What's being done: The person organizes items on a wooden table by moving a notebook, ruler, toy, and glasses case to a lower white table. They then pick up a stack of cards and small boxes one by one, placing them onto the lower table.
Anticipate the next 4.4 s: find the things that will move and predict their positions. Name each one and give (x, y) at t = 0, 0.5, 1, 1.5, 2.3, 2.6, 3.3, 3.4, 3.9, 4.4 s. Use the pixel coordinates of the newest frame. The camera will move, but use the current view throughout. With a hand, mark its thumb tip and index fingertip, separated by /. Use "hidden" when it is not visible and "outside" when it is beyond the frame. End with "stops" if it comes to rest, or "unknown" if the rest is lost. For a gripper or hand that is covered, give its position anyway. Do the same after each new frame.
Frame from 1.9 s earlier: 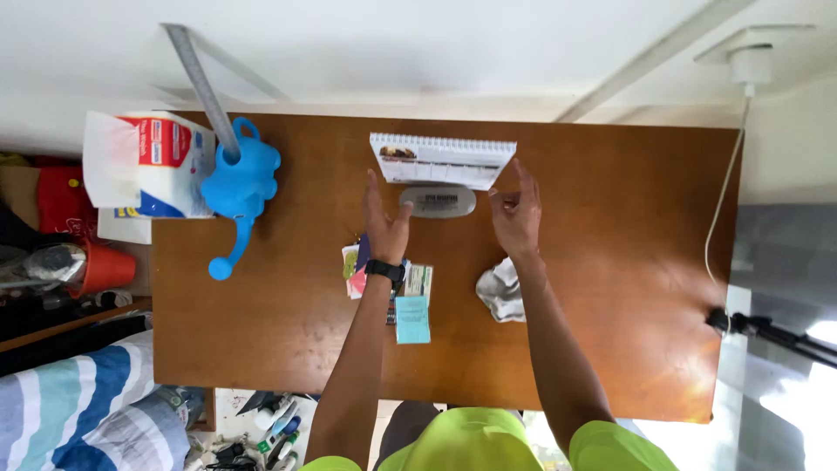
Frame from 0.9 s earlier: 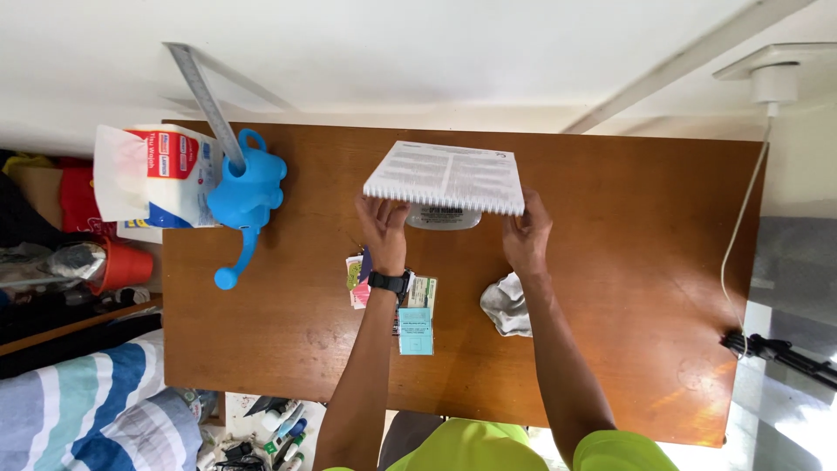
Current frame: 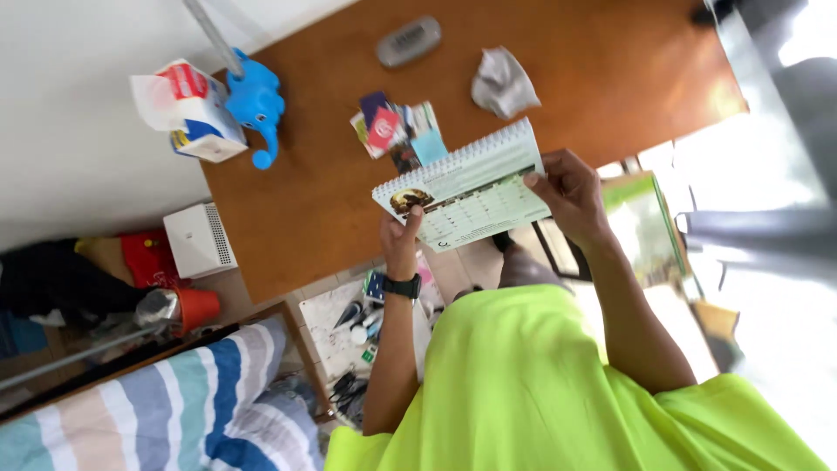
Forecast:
white spiral-bound desk calendar: (463, 187) (541, 292) (624, 324) (651, 285) (636, 234) stops
left hand: (419, 201)/(413, 190) (500, 274)/(489, 258) (595, 291)/(564, 285) (615, 309)/(595, 300) (618, 306)/(600, 297) (586, 348)/(578, 333) (491, 353)/(489, 339) (485, 340)/(483, 327) (420, 256)/(413, 248) (290, 163)/(262, 176)
right hand: (523, 177)/(529, 172) (600, 285)/(610, 281) (674, 338)/(673, 329) (702, 284)/(702, 282) (657, 281)/(661, 267) (631, 325)/(624, 316) (538, 348)/(528, 338) (529, 336)/(519, 325) (478, 232)/(470, 223) (418, 207)/(410, 201)

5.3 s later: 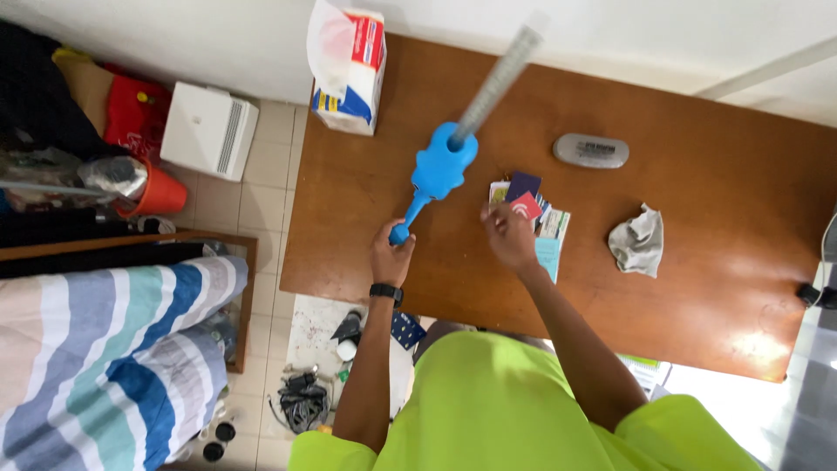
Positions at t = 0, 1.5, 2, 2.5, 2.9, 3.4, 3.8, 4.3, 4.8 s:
long metal ruler: (494, 86) (661, 303) (705, 410) outside (626, 453) (625, 407) (636, 404) (637, 408) (631, 411)
blue elephant watering can: (441, 167) (446, 227) stops
left hand: (409, 234)/(402, 218) (525, 283)/(521, 262) (627, 431)/(627, 421) outside outside/(566, 466) outside outside outside outside
right hand: (484, 215)/(486, 216) (645, 303)/(637, 316) (695, 437)/(691, 435) outside outside (615, 435)/(612, 430) (627, 446)/(626, 436) (625, 455)/(630, 446) outside

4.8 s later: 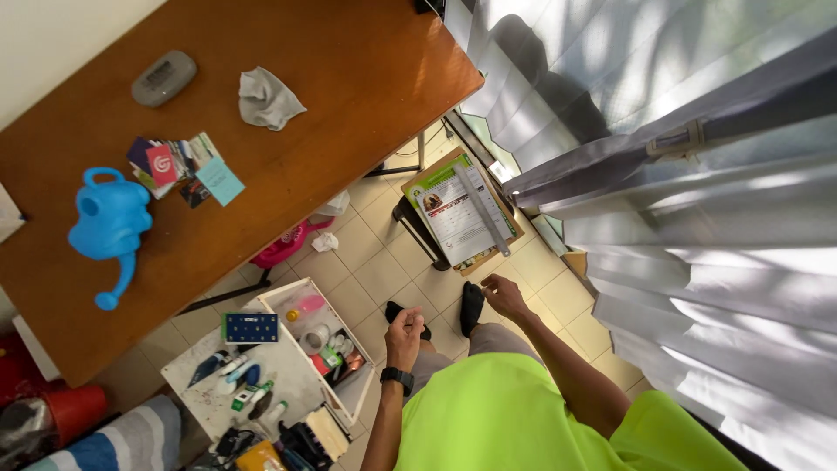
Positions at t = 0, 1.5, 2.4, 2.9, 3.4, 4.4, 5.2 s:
blue elephant watering can: (110, 222) (110, 222) (124, 213) (134, 216) (173, 176) (435, 228) (447, 203)
left hand: (418, 317)/(420, 309) (230, 299)/(230, 289) (37, 217)/(64, 221) (65, 220)/(79, 222) (144, 193)/(147, 191) (426, 241)/(422, 243) (442, 211)/(434, 216)
right hand: (483, 290)/(481, 282) (292, 244)/(283, 241) (86, 230)/(131, 214) (100, 238)/(138, 227) (115, 197)/(165, 158) (419, 254)/(462, 223) (436, 210)/(467, 192)

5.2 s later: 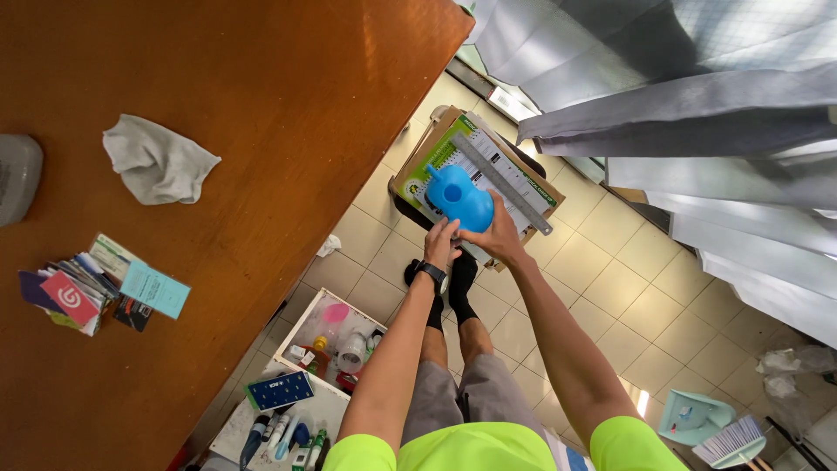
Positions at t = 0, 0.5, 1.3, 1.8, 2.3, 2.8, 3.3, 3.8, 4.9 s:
grey glasses case: (13, 179) (13, 179) (13, 179) (13, 179) (13, 179) (13, 179) (3, 168) outside outside
left hand: (459, 220)/(447, 218) (463, 214)/(446, 213) (363, 371)/(364, 356) (285, 408)/(282, 390) (195, 362)/(193, 344) (2, 209)/outside (2, 186)/(3, 199) outside outside
right hand: (453, 233)/(487, 187) (456, 230)/(500, 178) (412, 350)/(403, 336) (301, 390)/(300, 370) (215, 324)/(208, 313) outside (15, 141)/outside (1, 247)/outside outside

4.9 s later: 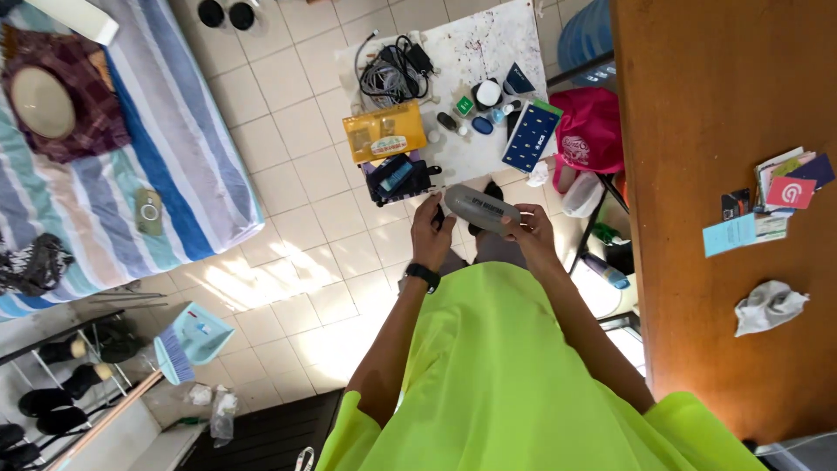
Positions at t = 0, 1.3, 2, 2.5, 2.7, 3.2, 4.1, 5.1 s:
grey glasses case: (481, 209) (522, 161) (526, 140) stops
light blue card: (730, 235) (730, 235) (730, 235) (730, 235) (730, 235) (730, 235) (730, 235) (709, 247)
left hand: (451, 216)/(440, 192) (506, 175)/(489, 168) (519, 160)/(494, 156) (508, 167)/(488, 163) (500, 185)/(496, 176) (501, 221)/(506, 210) (679, 254)/(682, 240) (688, 258)/(699, 236)
right hand: (503, 216)/(514, 207) (538, 146)/(549, 136) (538, 131)/(552, 112) (532, 151)/(554, 137) (530, 179)/(536, 169) (559, 260)/(561, 249) (707, 278)/(704, 272) (704, 264)/(706, 265)

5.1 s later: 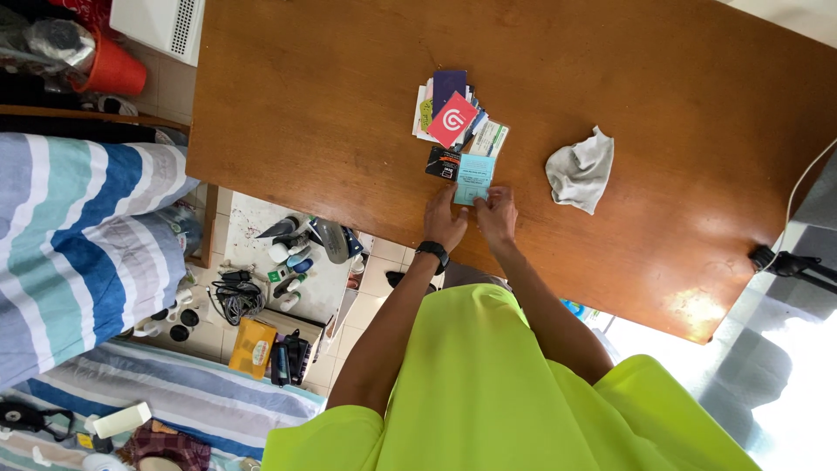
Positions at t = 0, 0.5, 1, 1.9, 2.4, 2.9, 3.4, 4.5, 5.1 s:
light blue card: (473, 179) (473, 180) (461, 200) (327, 310) (319, 303) stops
white and green card: (490, 139) (490, 139) (490, 139) (490, 139) (490, 139) (490, 139) (490, 139) (482, 144) (481, 159)
left hand: (465, 208)/(458, 182) (468, 199)/(457, 176) (450, 210)/(435, 195) (335, 350)/(328, 341) (337, 366)/(331, 354) (340, 338)/(337, 326) (402, 253)/(402, 240) (469, 197)/(472, 161) (464, 218)/(475, 196)
right hand: (480, 198)/(489, 191) (478, 196)/(489, 194) (472, 215)/(482, 208) (338, 308)/(335, 299) (331, 303)/(330, 290) (362, 305)/(358, 299) (447, 226)/(443, 221) (486, 163)/(497, 156) (478, 181)/(503, 167)

